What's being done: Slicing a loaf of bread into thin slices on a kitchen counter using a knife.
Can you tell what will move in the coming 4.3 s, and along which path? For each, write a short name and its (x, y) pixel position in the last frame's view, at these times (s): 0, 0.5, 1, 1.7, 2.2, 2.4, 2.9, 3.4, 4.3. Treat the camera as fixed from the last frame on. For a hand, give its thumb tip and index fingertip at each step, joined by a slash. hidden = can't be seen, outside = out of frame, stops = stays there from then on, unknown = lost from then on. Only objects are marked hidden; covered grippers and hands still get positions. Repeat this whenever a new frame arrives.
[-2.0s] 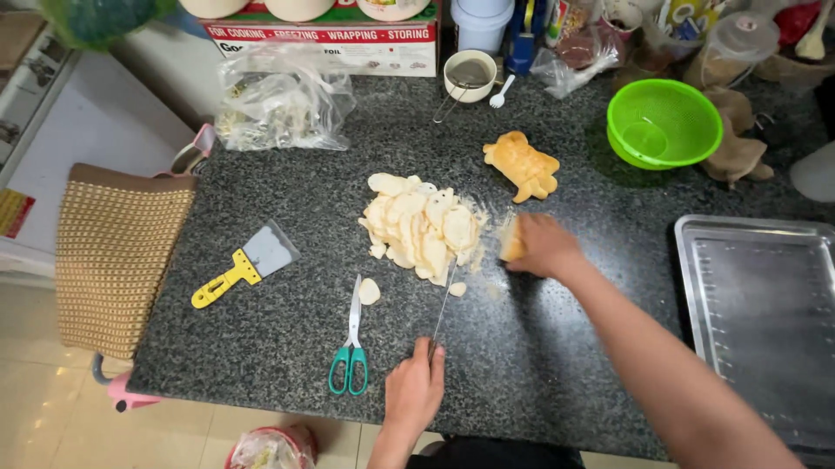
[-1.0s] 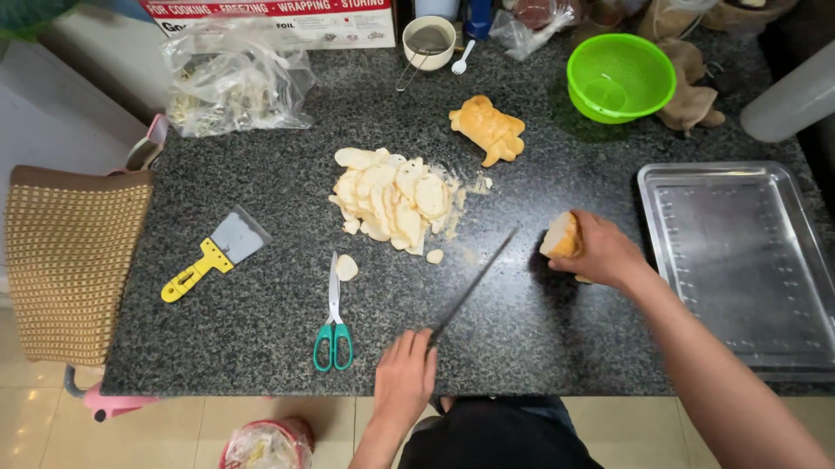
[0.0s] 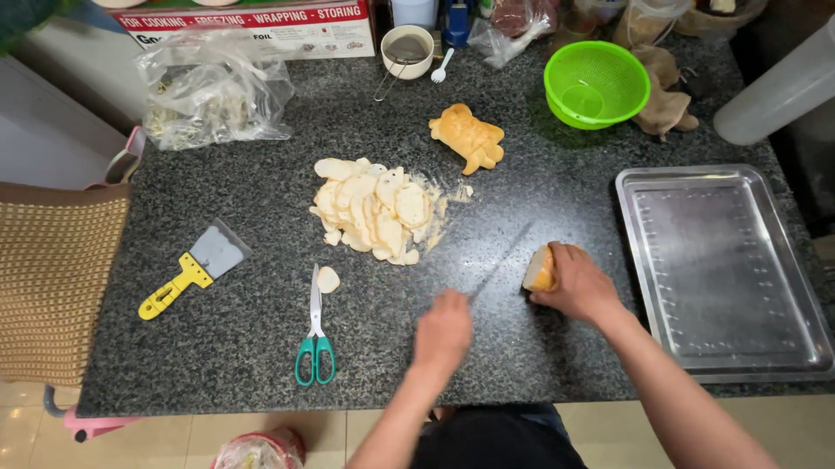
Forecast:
long kitchen knife: (496, 270) (429, 239) (424, 235) (442, 260) (438, 261) (454, 234) stops
golden bread loaf with a cut end: (544, 270) (545, 271) (547, 272) (509, 239) (467, 228) stops
left hand: (462, 313)/(461, 309) (423, 293)/(417, 287) (393, 281)/(398, 277) (405, 317)/(399, 316) (434, 312)/(426, 316) (452, 303)/(443, 306) (451, 310)/(438, 303) (450, 311)/(437, 304) (452, 313)/(444, 312)
right hand: (528, 301)/(549, 247) (532, 303)/(553, 247) (534, 302)/(553, 251) (498, 273)/(513, 215) (458, 262)/(468, 207) stops

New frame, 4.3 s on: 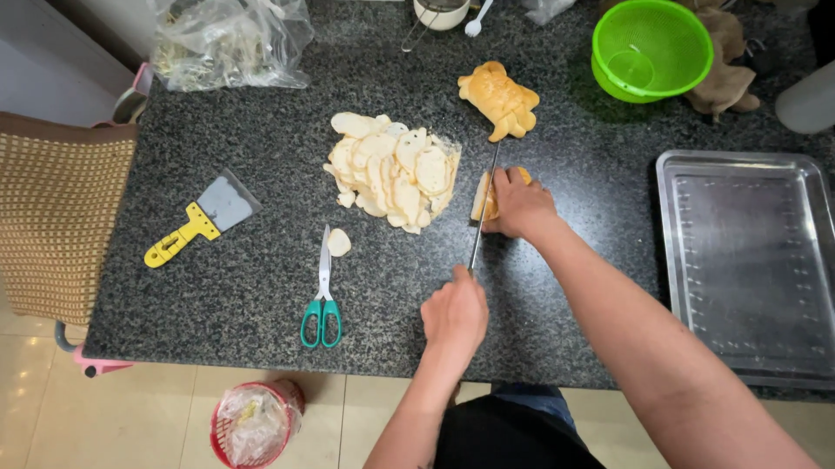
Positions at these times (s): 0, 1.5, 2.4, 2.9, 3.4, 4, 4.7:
long kitchen knife: (484, 208) (470, 241) (471, 246) (471, 241) (469, 239) (467, 252) (463, 259)
left hand: (474, 284)/(464, 282) (463, 311)/(452, 307) (460, 310)/(451, 311) (460, 303)/(454, 310) (460, 310)/(452, 306) (452, 326)/(446, 322) (446, 340)/(438, 339)

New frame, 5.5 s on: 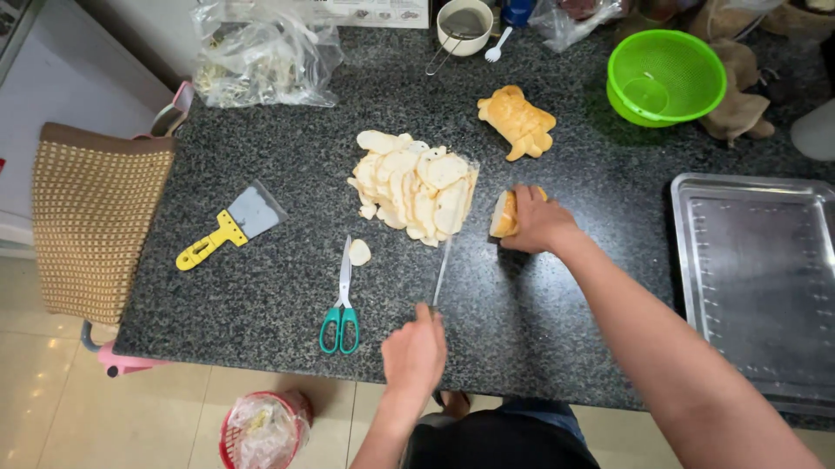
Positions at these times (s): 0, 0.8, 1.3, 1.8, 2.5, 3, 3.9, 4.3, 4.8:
long kitchen knife: (445, 258) (504, 232) (501, 233) (503, 226) (496, 248) (496, 247) (490, 254) stops
left hand: (436, 316)/(425, 320) (492, 299)/(480, 302) (490, 299)/(477, 303) (495, 294)/(479, 293) (483, 312)/(474, 315) (484, 308)/(476, 315) (479, 315)/(470, 319) (477, 325)/(466, 319) (476, 323)/(468, 327)

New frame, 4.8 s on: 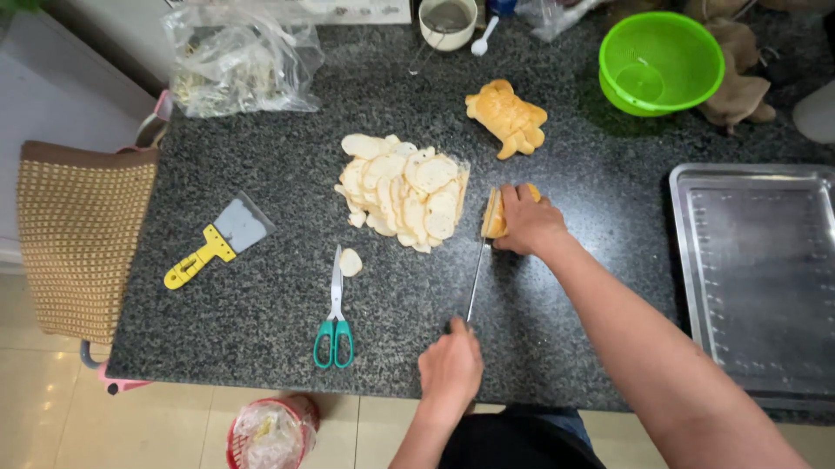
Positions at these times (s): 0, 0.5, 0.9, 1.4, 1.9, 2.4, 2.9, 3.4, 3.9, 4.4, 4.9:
long kitchen knife: (479, 266) (479, 262) (474, 278) (467, 277) (441, 278) (487, 241) (490, 241) (491, 238) (487, 251) (483, 259) (484, 251)
thin bread slice: hidden hidden (481, 222) (465, 230) (452, 203) stops
left hand: (469, 332)/(462, 337) (468, 329)/(462, 331) (464, 356)/(455, 356) (450, 350)/(440, 349) (435, 346)/(424, 347) (478, 312)/(465, 310) (479, 310)/(468, 314) (481, 313)/(468, 313) (477, 325)/(468, 329) (473, 328)/(464, 331) (474, 319)/(466, 323)

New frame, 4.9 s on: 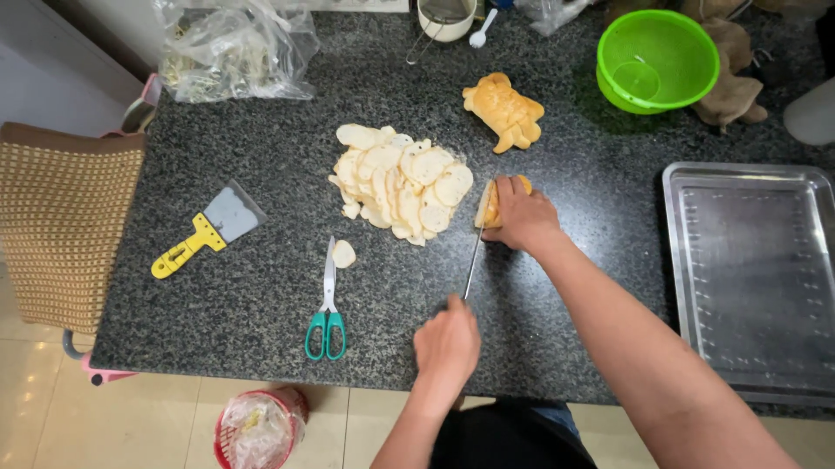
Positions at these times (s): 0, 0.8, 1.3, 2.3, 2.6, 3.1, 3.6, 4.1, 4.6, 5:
long kitchen knife: (478, 244) (471, 256) (470, 254) (473, 243) (459, 286) (406, 258) (476, 231) (487, 232) (486, 234) (482, 243)
thin bread slice: hidden hidden hidden (478, 201) (473, 206) (438, 195) stops
left hand: (467, 311)/(458, 315) (461, 328)/(449, 323) (461, 321)/(451, 326) (461, 318)/(454, 319) (445, 368)/(431, 357) (414, 322)/(409, 333) (466, 303)/(454, 303) (477, 301)/(464, 306) (475, 303)/(462, 307) (473, 317)/(461, 317)

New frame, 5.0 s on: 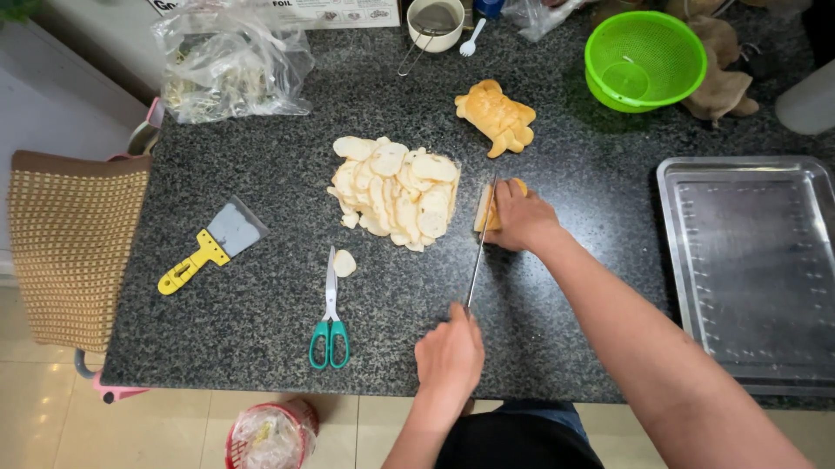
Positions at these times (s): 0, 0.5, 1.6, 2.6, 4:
long kitchen knife: (479, 248) (477, 251) (477, 233) (471, 260) (423, 270)
thin bread slice: hidden hidden hidden (480, 209) (444, 198)
left hand: (472, 320)/(461, 321) (473, 320)/(462, 320) (470, 286)/(464, 293) (461, 327)/(455, 334) (427, 328)/(418, 334)

